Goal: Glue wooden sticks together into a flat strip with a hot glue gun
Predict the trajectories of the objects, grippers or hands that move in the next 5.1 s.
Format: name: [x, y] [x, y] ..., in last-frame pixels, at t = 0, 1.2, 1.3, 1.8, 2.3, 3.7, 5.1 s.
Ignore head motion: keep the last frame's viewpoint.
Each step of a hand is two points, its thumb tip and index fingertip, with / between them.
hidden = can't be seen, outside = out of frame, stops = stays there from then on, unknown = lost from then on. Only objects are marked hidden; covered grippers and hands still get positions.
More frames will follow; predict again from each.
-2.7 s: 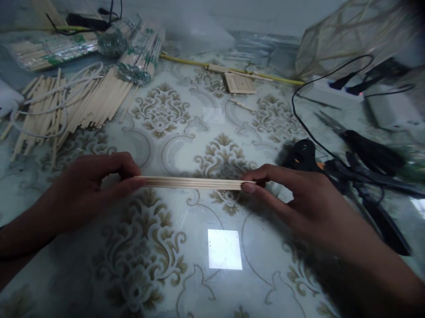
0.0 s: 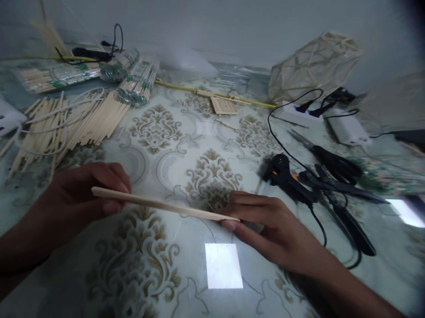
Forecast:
flat bundle of wooden sticks: [166, 206] [156, 204] [160, 209] [164, 206] [167, 222] [173, 221] [173, 220]
black hot glue gun: [286, 177] [283, 173] [290, 184] [254, 216] [262, 217] [223, 238] [229, 234]
left hand: [126, 204]/[117, 202] [155, 216]/[143, 230] [159, 220]/[146, 238] [156, 217]/[155, 231] [158, 231]/[143, 244] [173, 235]/[167, 255] [173, 238]/[167, 252]
right hand: [219, 221]/[220, 234] [268, 186]/[274, 172] [255, 188]/[261, 182] [225, 213]/[233, 221] [235, 222]/[228, 197] [204, 234]/[224, 242] [206, 226]/[229, 239]

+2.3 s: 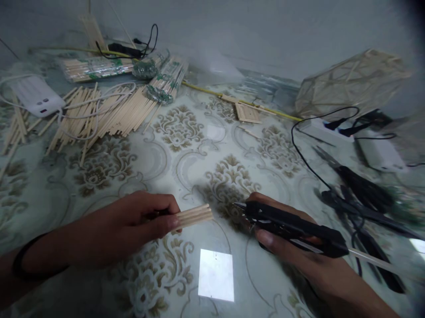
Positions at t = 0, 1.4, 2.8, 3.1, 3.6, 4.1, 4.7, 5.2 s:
black hot glue gun: [294, 228] [249, 241] [255, 238] [257, 238] [259, 236] [264, 234] [264, 235] [261, 237]
left hand: [181, 225]/[164, 235] [194, 231]/[184, 250] [192, 233]/[183, 247] [191, 232]/[181, 247] [194, 232]/[182, 247] [191, 228]/[179, 247] [194, 230]/[180, 247] [193, 227]/[182, 249]
right hand: [255, 228]/[249, 203] [223, 235]/[244, 246] [224, 228]/[249, 244] [225, 228]/[250, 244] [226, 226]/[249, 241] [228, 225]/[256, 243] [227, 226]/[257, 244] [225, 230]/[249, 245]

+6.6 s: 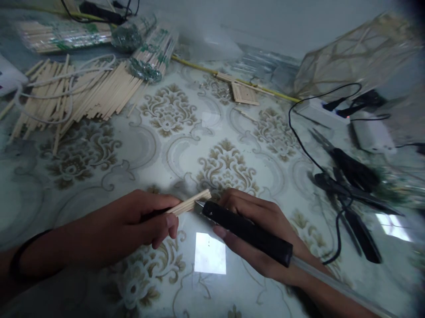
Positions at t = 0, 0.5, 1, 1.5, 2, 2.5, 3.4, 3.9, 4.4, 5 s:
flat bundle of wooden sticks: [184, 207] [184, 206] [183, 206] [183, 205] [185, 208] [184, 204] [180, 196] [186, 204] [189, 231] [188, 231]
black hot glue gun: [246, 231] [250, 230] [254, 225] [260, 217] [257, 228] [266, 219] [267, 176] [268, 172] [263, 188] [247, 213]
left hand: [183, 219]/[172, 240] [184, 217]/[173, 239] [184, 219]/[170, 240] [183, 217]/[172, 238] [184, 217]/[183, 235] [185, 213]/[175, 239] [173, 203]/[162, 229] [168, 206]/[135, 219] [156, 205]/[169, 211] [178, 228]/[171, 208]
right hand: [214, 225]/[241, 235] [216, 221]/[244, 232] [217, 219]/[245, 230] [221, 214]/[244, 228] [218, 223]/[246, 234] [220, 215]/[236, 221] [246, 188]/[234, 198] [268, 176]/[251, 196] [277, 178]/[258, 211] [257, 209]/[250, 229]

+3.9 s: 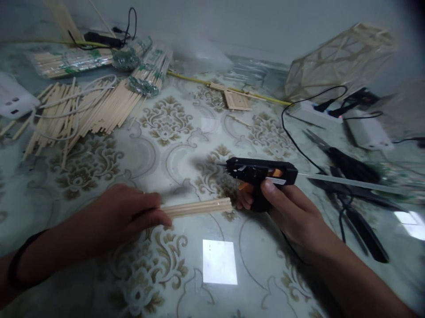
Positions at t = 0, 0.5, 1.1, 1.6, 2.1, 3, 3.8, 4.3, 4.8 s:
flat bundle of wooden sticks: [186, 209] [190, 236] [189, 236] [187, 235] [187, 232] [184, 232] [185, 235] [186, 237] [186, 238]
black hot glue gun: [260, 176] [257, 191] [243, 216] [243, 220] [247, 219] [251, 223] [241, 220] [236, 217] [239, 222]
left hand: [168, 212]/[139, 226] [157, 212]/[171, 217] [179, 233]/[172, 214] [179, 236]/[168, 218] [174, 230]/[166, 216] [173, 229]/[169, 218] [176, 236]/[167, 221] [179, 236]/[167, 223] [178, 237]/[166, 224]
right hand: [260, 180]/[248, 199] [267, 181]/[256, 214] [250, 211]/[249, 232] [250, 221]/[241, 233] [253, 216]/[251, 235] [259, 218]/[248, 239] [247, 224]/[246, 235] [238, 224]/[233, 231] [244, 229]/[239, 236]

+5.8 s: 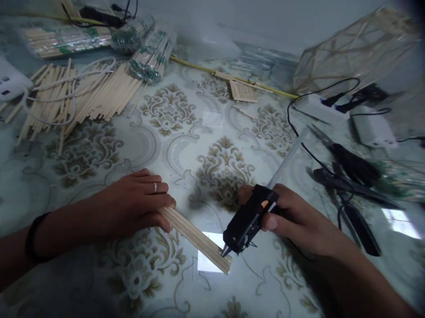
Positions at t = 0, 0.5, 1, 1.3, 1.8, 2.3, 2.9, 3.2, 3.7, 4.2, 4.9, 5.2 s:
black hot glue gun: [250, 219] [252, 222] [248, 219] [245, 217] [239, 210] [239, 214] [248, 218] [243, 217] [240, 212] [243, 216] [253, 222] [254, 222]
right hand: [264, 226]/[256, 234] [267, 226]/[254, 235] [257, 227]/[251, 232] [256, 226]/[247, 230] [243, 217]/[238, 223] [245, 221]/[237, 226] [260, 224]/[245, 231] [254, 225]/[249, 233] [248, 218]/[242, 227] [251, 224]/[244, 231] [264, 228]/[257, 236] [265, 224]/[255, 236]

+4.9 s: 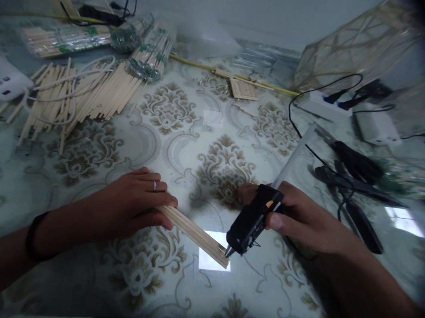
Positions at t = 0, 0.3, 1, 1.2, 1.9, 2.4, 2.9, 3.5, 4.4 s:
flat bundle of wooden sticks: [186, 226] [186, 226] [187, 227] [186, 228] [187, 227] [187, 227] [183, 223] [186, 214] [202, 202]
black hot glue gun: [254, 219] [255, 219] [253, 218] [255, 219] [254, 218] [245, 209] [251, 183] [263, 176] [290, 172]
left hand: [175, 225]/[172, 212] [175, 225]/[174, 211] [174, 225]/[177, 209] [174, 223]/[176, 208] [174, 224]/[177, 209] [173, 223]/[178, 209] [164, 209]/[173, 206] [170, 199]/[164, 211] [181, 195]/[173, 207]
right hand: [266, 225]/[258, 234] [267, 222]/[256, 233] [265, 225]/[260, 234] [266, 225]/[262, 234] [267, 224]/[254, 232] [248, 217]/[242, 224] [239, 197]/[239, 200] [248, 192]/[232, 197] [255, 184]/[247, 181]

